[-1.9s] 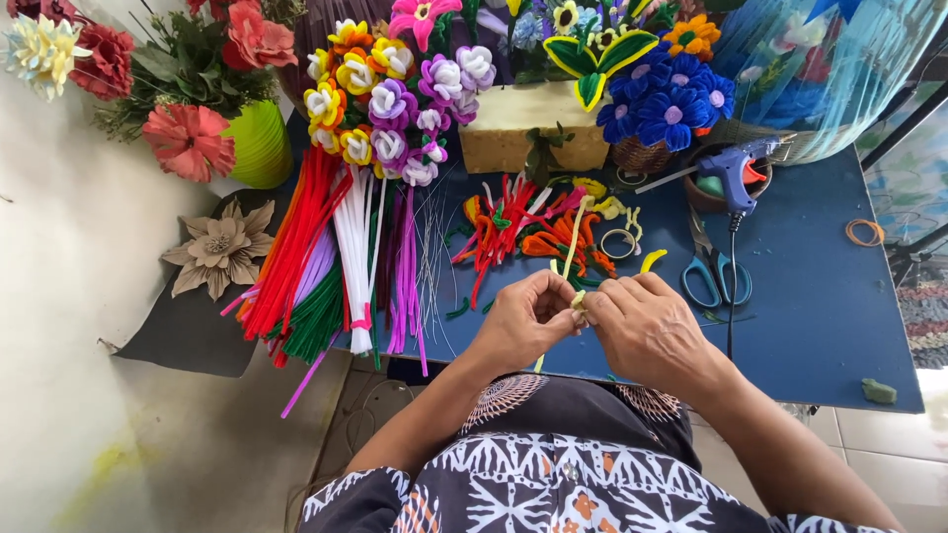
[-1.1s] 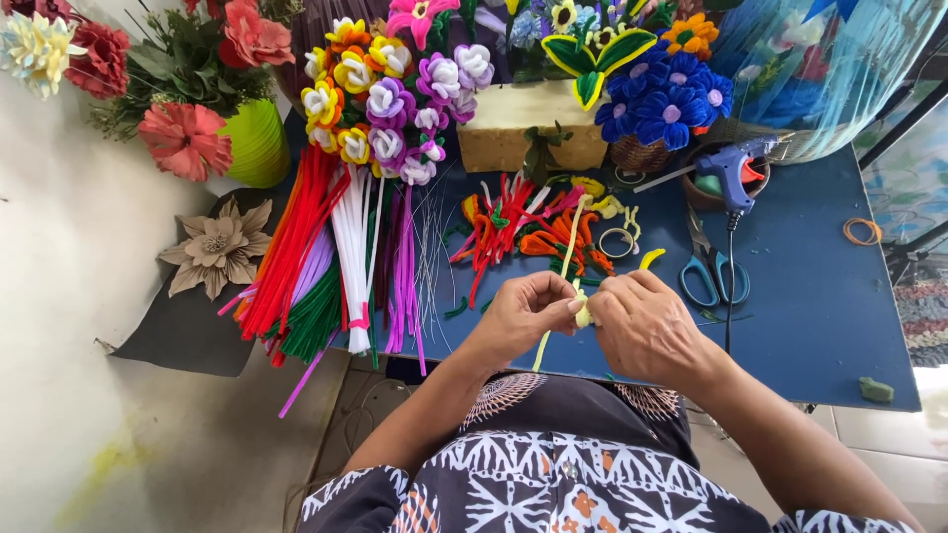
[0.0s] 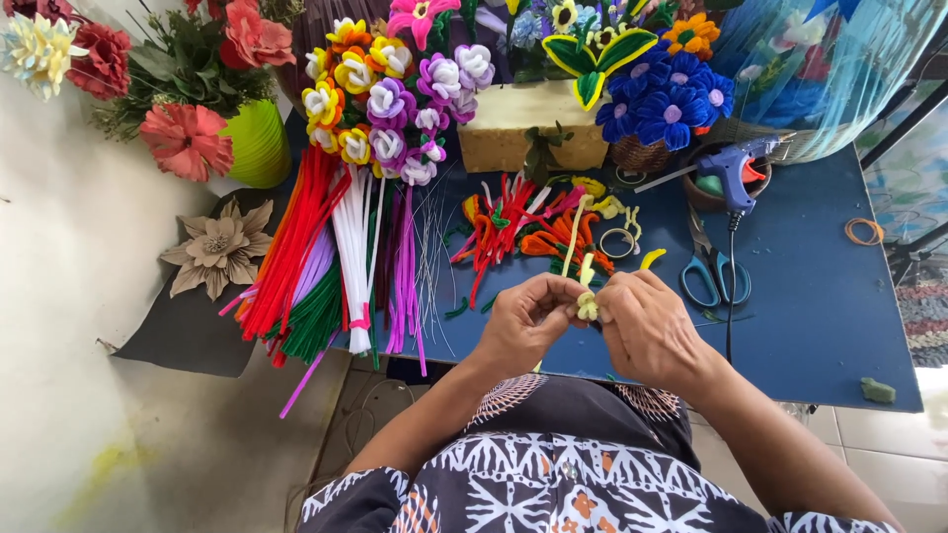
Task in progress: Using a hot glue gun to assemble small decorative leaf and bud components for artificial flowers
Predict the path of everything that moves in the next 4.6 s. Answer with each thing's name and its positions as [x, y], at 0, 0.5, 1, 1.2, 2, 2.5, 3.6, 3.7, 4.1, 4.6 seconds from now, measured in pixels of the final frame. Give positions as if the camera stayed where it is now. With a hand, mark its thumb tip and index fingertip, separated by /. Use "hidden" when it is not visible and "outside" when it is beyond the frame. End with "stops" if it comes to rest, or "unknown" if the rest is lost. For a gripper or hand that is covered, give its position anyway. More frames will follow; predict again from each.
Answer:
small pale yellow pipe-cleaner bud: [587, 302] [580, 297] [589, 303] [582, 288] [571, 280] [572, 296] [579, 276] [581, 277] [578, 285] [580, 293]
left hand: [577, 307]/[589, 293] [579, 308]/[592, 278] [590, 311]/[592, 293] [584, 298]/[584, 272] [578, 298]/[576, 290] [575, 293]/[581, 284] [573, 280]/[573, 274] [577, 282]/[577, 274] [572, 290]/[577, 286] [575, 290]/[586, 280]
right hand: [606, 310]/[607, 320] [595, 295]/[593, 297] [608, 297]/[604, 304] [605, 283]/[599, 278] [578, 304]/[582, 309] [574, 308]/[579, 307] [594, 278]/[596, 288] [594, 278]/[593, 285] [596, 287]/[595, 293] [597, 295]/[595, 293]

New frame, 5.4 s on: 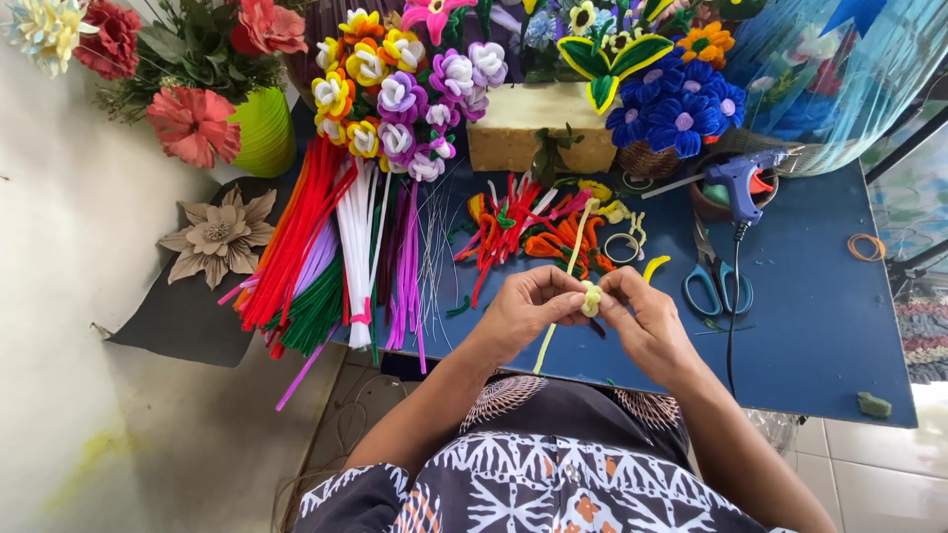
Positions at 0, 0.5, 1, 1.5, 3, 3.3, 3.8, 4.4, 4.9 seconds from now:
small pale yellow pipe-cleaner bud: [591, 299] [591, 324] [598, 288] [599, 291] [600, 308] [597, 310] [591, 313] [594, 309] [589, 293]
left hand: [586, 297]/[586, 291] [586, 315]/[588, 311] [586, 285]/[586, 295] [597, 299]/[594, 285] [595, 303]/[599, 303] [593, 299]/[598, 306] [587, 300]/[587, 311] [593, 304]/[594, 307] [584, 296]/[583, 300]

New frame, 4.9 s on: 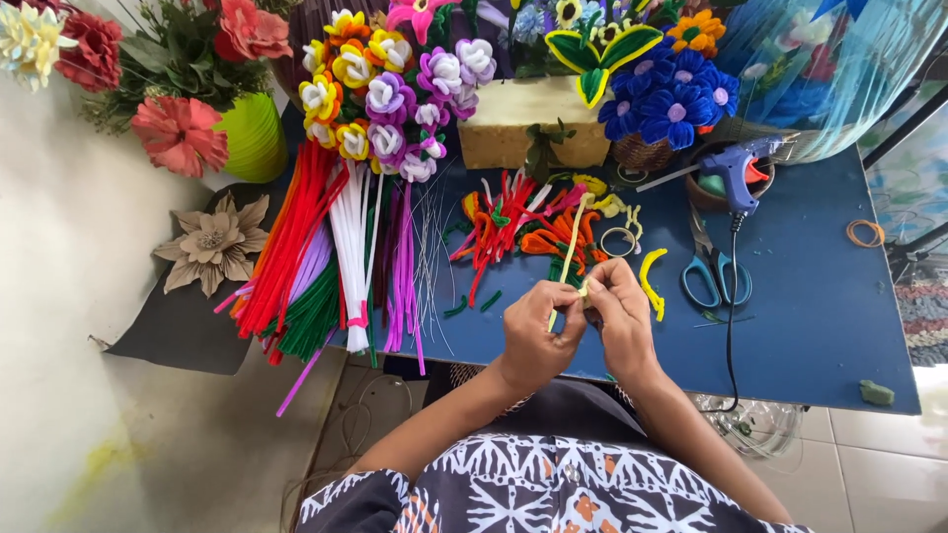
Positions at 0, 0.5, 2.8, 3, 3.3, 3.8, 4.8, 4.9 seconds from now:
small pale yellow pipe-cleaner bud: [584, 292] [557, 273] [543, 299] [542, 298] [543, 297] [540, 234] [527, 303] [527, 303]
left hand: [578, 296]/[577, 299] [550, 283]/[550, 277] [540, 312]/[546, 307] [540, 312]/[546, 306] [541, 309]/[547, 306] [536, 245]/[542, 242] [383, 244]/[387, 246] [384, 245]/[386, 247]
right hand: [595, 283]/[585, 290] [566, 287]/[565, 289] unknown

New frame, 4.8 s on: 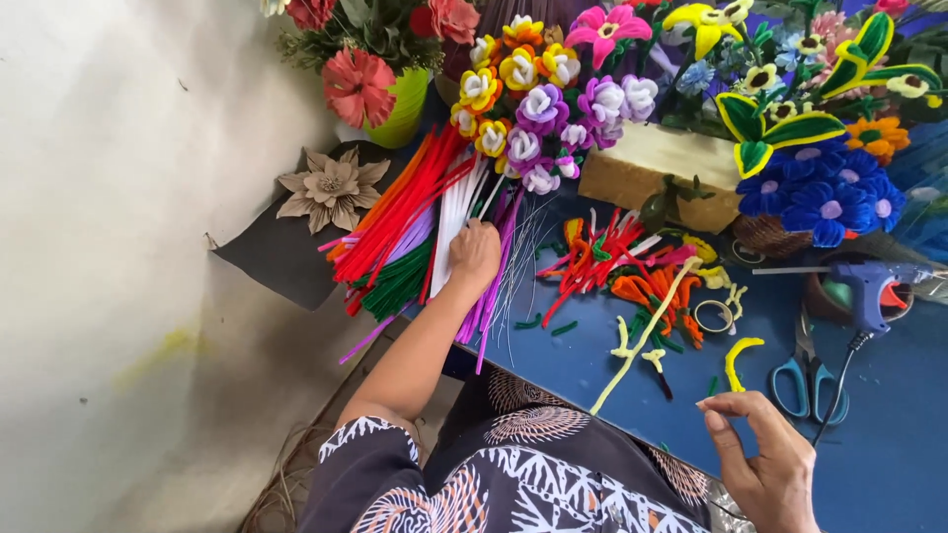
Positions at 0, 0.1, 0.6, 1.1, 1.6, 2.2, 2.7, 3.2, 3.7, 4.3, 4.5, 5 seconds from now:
dark brown pipe cleaner: [492, 216] [491, 217] [487, 227] [432, 238] [625, 347] [627, 337] [633, 339] [651, 350] [648, 357] [664, 349] [662, 348] [640, 341]
blue-handled scissors: [806, 363] [806, 363] [806, 363] [806, 363] [806, 363] [806, 363] [806, 363] [806, 363] [806, 363] [806, 363] [806, 363] [913, 393]
left hand: [483, 237]/[486, 239] [484, 237]/[484, 240] [478, 229]/[465, 226] [400, 259]/[397, 262] [616, 348]/[620, 351] [678, 329]/[676, 339] [696, 298]/[705, 308] [700, 238]/[748, 304] [671, 340]/[682, 355] [633, 359]/[652, 359] [636, 359]/[653, 358] [619, 351]/[637, 348]
right hand: [710, 414]/[711, 405] [715, 415]/[713, 407] [719, 415]/[717, 409] [713, 412]/[713, 406] [695, 330]/[683, 293] [680, 348]/[661, 328] [678, 339]/[656, 324] [682, 340]/[656, 319] [689, 357]/[669, 335] [907, 417]/[909, 402] [853, 402]/[861, 403] [871, 417]/[893, 405]

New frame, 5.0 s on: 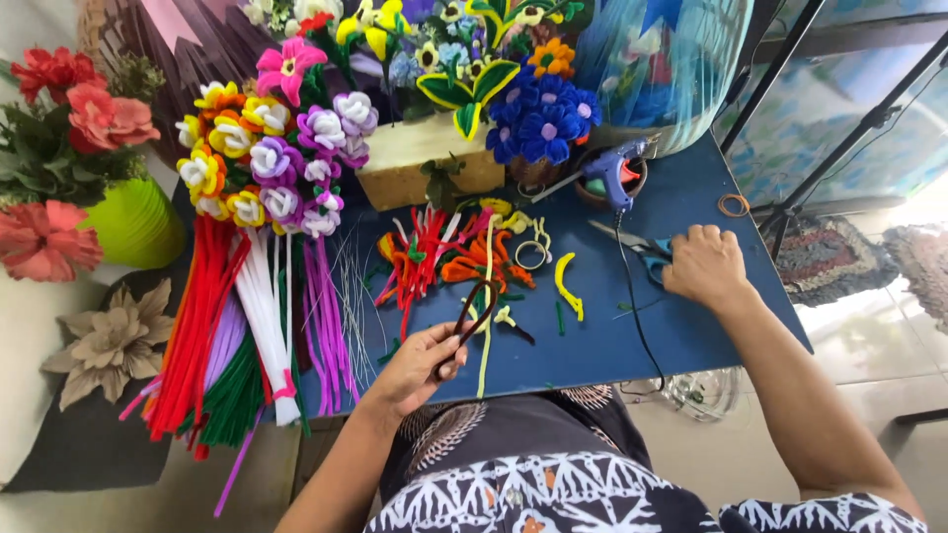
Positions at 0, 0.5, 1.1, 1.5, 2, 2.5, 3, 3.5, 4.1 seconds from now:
dark brown pipe cleaner: [472, 315] [464, 282] [459, 261] [479, 277] [485, 287] [493, 291] [480, 305] [454, 307] [444, 298]
dark brown pipe cleaner piece: hidden hidden hidden hidden hidden hidden [490, 304] [465, 305] [459, 297]
blue-handled scissors: [646, 247] [694, 251] [530, 311] [517, 284] [514, 286] [519, 288] [522, 297] [705, 266] [674, 262]
left hand: [460, 335]/[475, 322] [454, 310]/[472, 296] [446, 290]/[457, 267] [460, 305]/[473, 283] [470, 312]/[482, 291] [476, 320]/[491, 301] [468, 327]/[481, 309] [454, 327]/[460, 308] [450, 325]/[454, 308]
right hand: [674, 263]/[684, 245] [715, 270]/[729, 272] [558, 331]/[520, 351] [544, 291]/[497, 323] [544, 293]/[487, 322] [539, 290]/[508, 326] [529, 308]/[508, 328] [702, 283]/[735, 291] [710, 277]/[721, 257]

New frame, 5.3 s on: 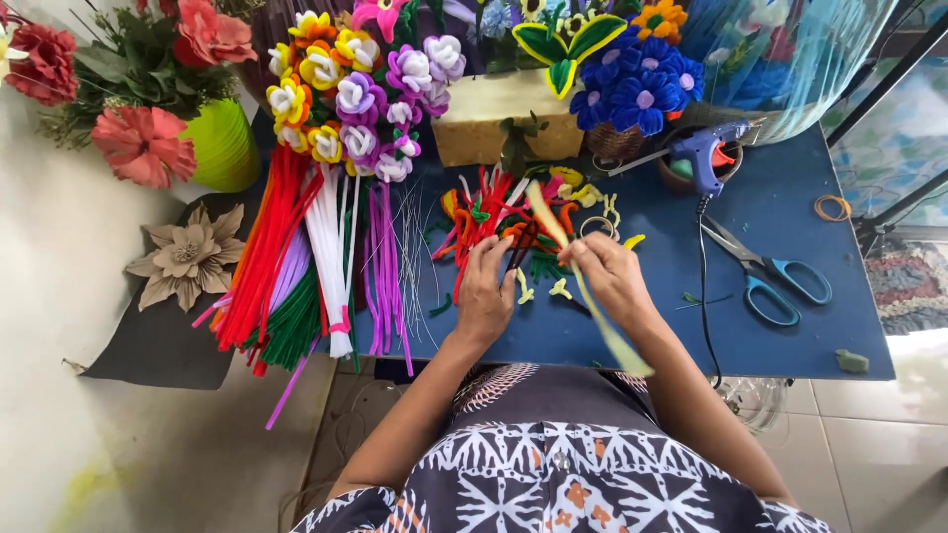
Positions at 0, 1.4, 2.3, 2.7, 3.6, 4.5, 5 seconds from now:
long pale yellow pipe cleaner: [581, 280] [553, 245] stops
dark brown pipe cleaner: [517, 249] [517, 250] [536, 255] [544, 267] [539, 286] stops
left hand: [509, 268]/[510, 234] [516, 264]/[506, 264] [506, 246]/[523, 252] [527, 281]/[531, 285] [523, 281]/[530, 269] [531, 291]/[529, 293] [525, 285]/[525, 285]
right hand: [573, 245]/[560, 258] [568, 275]/[562, 265] [568, 257]/[568, 258] [574, 259]/[574, 261] [550, 294]/[557, 303] [561, 301]/[572, 309] [550, 298]/[561, 313]

